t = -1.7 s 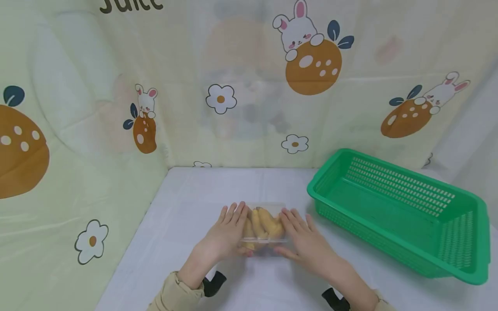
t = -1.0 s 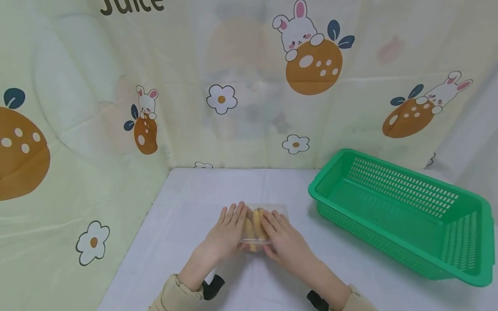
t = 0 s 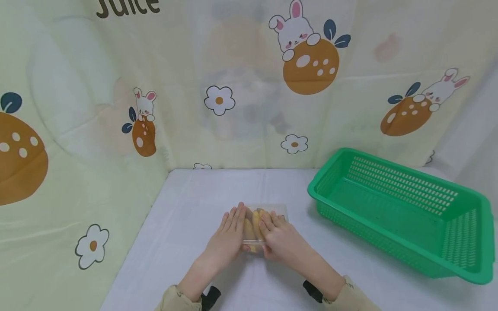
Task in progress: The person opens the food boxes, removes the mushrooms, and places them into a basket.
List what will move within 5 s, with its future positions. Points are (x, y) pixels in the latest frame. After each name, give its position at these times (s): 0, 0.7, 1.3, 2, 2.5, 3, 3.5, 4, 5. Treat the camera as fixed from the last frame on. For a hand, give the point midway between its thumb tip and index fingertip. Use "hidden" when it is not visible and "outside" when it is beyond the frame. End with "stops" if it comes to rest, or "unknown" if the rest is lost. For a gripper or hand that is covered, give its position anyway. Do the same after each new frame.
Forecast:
right hand: (271, 230) (270, 228) (279, 198) (281, 192) (281, 196) (283, 206) (277, 220) (275, 220) (272, 219)

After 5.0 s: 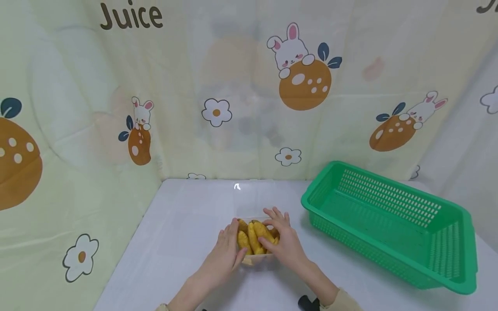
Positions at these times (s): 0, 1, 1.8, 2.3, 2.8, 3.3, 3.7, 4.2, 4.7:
yellow mushroom: (263, 233) (266, 233) (306, 200) (330, 195) (325, 199) hidden hidden hidden (344, 217)
right hand: (268, 230) (270, 229) (313, 190) (337, 186) (331, 190) (326, 192) (327, 192) (323, 193) (298, 204)

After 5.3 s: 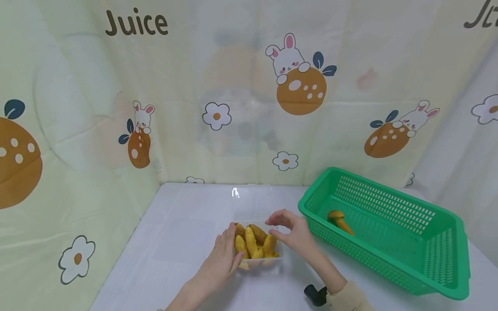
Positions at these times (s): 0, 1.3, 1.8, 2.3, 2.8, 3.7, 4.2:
yellow mushroom: (269, 244) (268, 242) (269, 243) (268, 244) (268, 242) (272, 234) (293, 212)
right hand: (277, 223) (272, 231) (272, 234) (272, 233) (272, 229) (287, 215) (312, 197)

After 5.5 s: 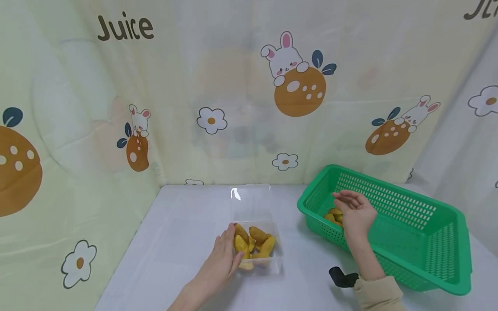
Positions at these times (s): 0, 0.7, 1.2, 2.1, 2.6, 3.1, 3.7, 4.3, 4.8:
brownish yellow mushroom: (258, 236) (258, 236) (258, 236) (256, 237) (257, 237) (261, 230) (264, 224) (295, 206) (329, 203)
right hand: (343, 194) (295, 207) (270, 221) (262, 229) (261, 233) (269, 222) (278, 212) (313, 197) (346, 195)

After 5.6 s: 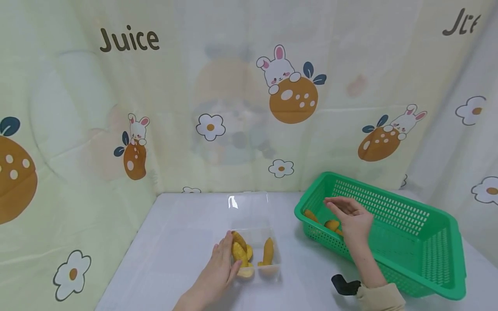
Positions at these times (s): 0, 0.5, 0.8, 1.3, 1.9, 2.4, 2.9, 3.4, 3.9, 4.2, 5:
yellow mushroom: (240, 256) (240, 256) (240, 256) (240, 256) (239, 254) (238, 254) (239, 255) (245, 249) (287, 204) (310, 197) (321, 205)
right hand: (335, 199) (299, 213) (269, 222) (253, 234) (248, 241) (247, 242) (246, 248) (252, 239) (300, 199) (324, 193) (334, 200)

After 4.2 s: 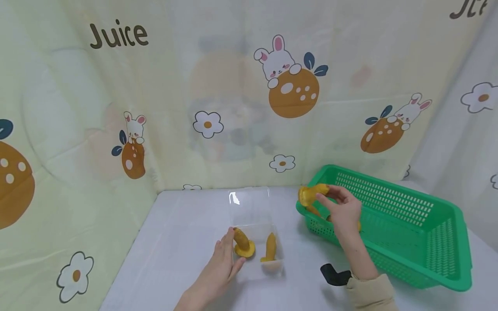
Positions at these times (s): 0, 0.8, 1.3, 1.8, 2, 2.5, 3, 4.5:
yellow mushroom: (312, 194) (324, 200) hidden hidden hidden hidden hidden hidden
right hand: (326, 189) (336, 195) (338, 194) (303, 198) (290, 202) (267, 216) (255, 227) (253, 233)

